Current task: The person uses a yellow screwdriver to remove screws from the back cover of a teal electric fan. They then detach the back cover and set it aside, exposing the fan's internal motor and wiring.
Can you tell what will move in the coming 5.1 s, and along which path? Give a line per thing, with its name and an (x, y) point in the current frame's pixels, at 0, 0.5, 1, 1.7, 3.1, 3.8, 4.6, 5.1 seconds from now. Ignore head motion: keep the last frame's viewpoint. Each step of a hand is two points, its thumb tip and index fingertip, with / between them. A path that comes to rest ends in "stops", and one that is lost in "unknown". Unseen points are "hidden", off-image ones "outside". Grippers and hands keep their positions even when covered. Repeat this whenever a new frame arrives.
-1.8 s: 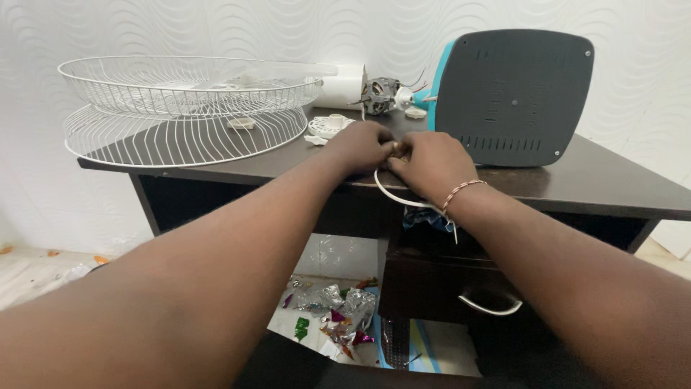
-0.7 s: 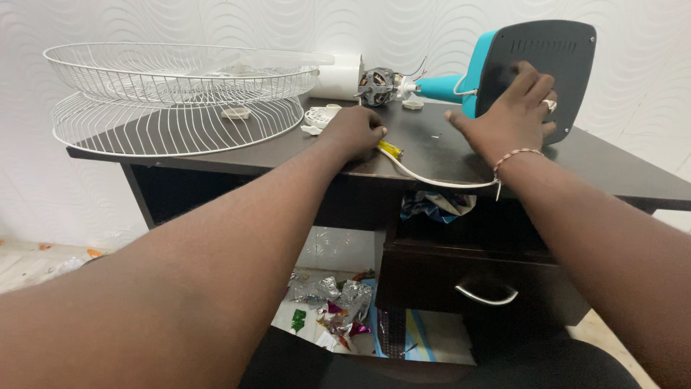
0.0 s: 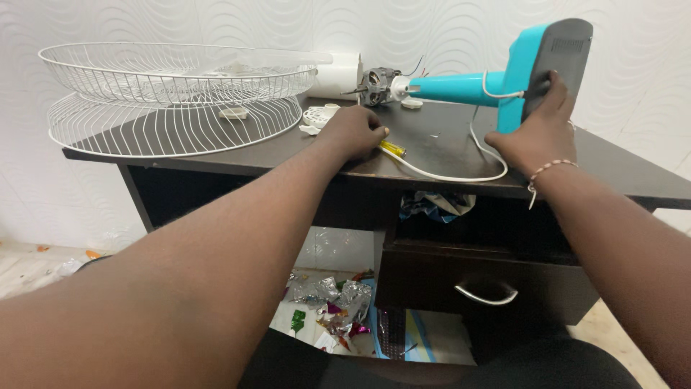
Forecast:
white power cord: (459, 179) (459, 179) (459, 179) (496, 176) (582, 155) (583, 169) (583, 115) (556, 151)
left hand: (385, 134)/(377, 129) (398, 136)/(381, 135) (425, 127)/(412, 125) (519, 97)/(478, 106) (461, 87)/(413, 82) (462, 88)/(417, 81) (470, 87)/(428, 67) (459, 107)/(444, 43)
right hand: (490, 139)/(561, 72) (489, 143)/(554, 87) (490, 134)/(548, 93) (495, 143)/(501, 161) (650, 102)/(613, 118) (591, 121)/(576, 133) (563, 141)/(573, 154) (531, 69)/(557, 65)

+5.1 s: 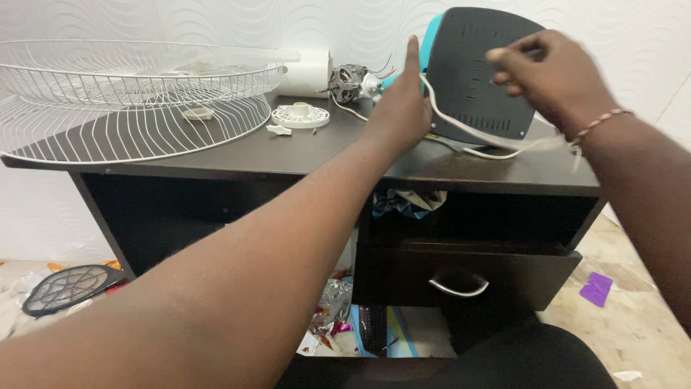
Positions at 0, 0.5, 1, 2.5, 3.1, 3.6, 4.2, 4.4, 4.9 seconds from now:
teal fan body with exposed motor: (453, 79) (464, 85) (477, 85) (479, 79) (488, 85) (502, 91) (514, 97) (514, 97) (526, 96)
white power cord: (518, 146) (497, 236) (460, 156) stops
left hand: (428, 102)/(411, 39) (425, 131)/(445, 103) (390, 114)/(401, 102) (315, 76)/(326, 86) (347, 90)/(348, 94) (341, 109)/(340, 115) (357, 125)/(358, 137) (352, 120)/(345, 125) (402, 102)/(398, 79)
right hand: (495, 65)/(518, 61) (425, 99)/(508, 66) (497, 106)/(524, 75) (430, 122)/(433, 125) (437, 122)/(438, 124) (438, 121)/(441, 130) (486, 85)/(489, 103) (483, 90)/(490, 105) (490, 88)/(491, 104)

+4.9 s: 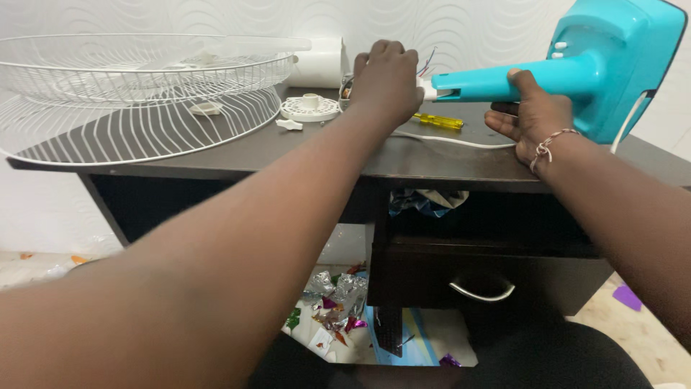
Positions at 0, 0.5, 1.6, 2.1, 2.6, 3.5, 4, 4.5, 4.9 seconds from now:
teal fan body with exposed motor: (553, 80) (558, 76) (556, 80) (559, 81) (559, 82) (560, 74) (563, 76) (571, 66) (580, 62)
left hand: (415, 90)/(411, 66) (434, 109)/(427, 77) (425, 112)/(415, 94) (430, 107)/(417, 93) (431, 107)/(418, 94) (429, 93)/(415, 80) (429, 107)/(414, 83) (434, 95)/(416, 76) (440, 89)/(423, 62)
right hand: (512, 72)/(512, 91) (515, 71)/(515, 91) (531, 61)/(519, 88) (521, 70)/(531, 86) (513, 78)/(526, 88) (514, 68)/(527, 79) (521, 64)/(527, 81) (528, 51)/(540, 74) (541, 53)/(544, 75)

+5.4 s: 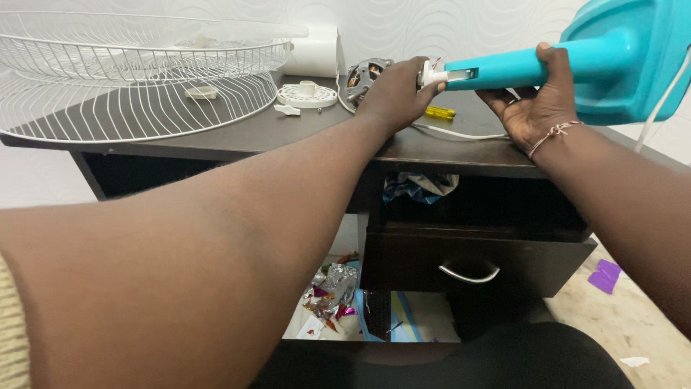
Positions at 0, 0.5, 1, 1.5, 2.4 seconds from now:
teal fan body with exposed motor: (572, 62) (566, 79) (560, 75) (556, 72) (553, 72)
left hand: (444, 85)/(428, 66) (443, 103)/(424, 88) (441, 96)/(418, 85) (436, 93)/(417, 83) (428, 89)/(417, 63)
right hand: (540, 51)/(531, 72) (548, 76)/(528, 84) (530, 68)/(515, 73) (517, 60)/(510, 73) (537, 52)/(540, 69)

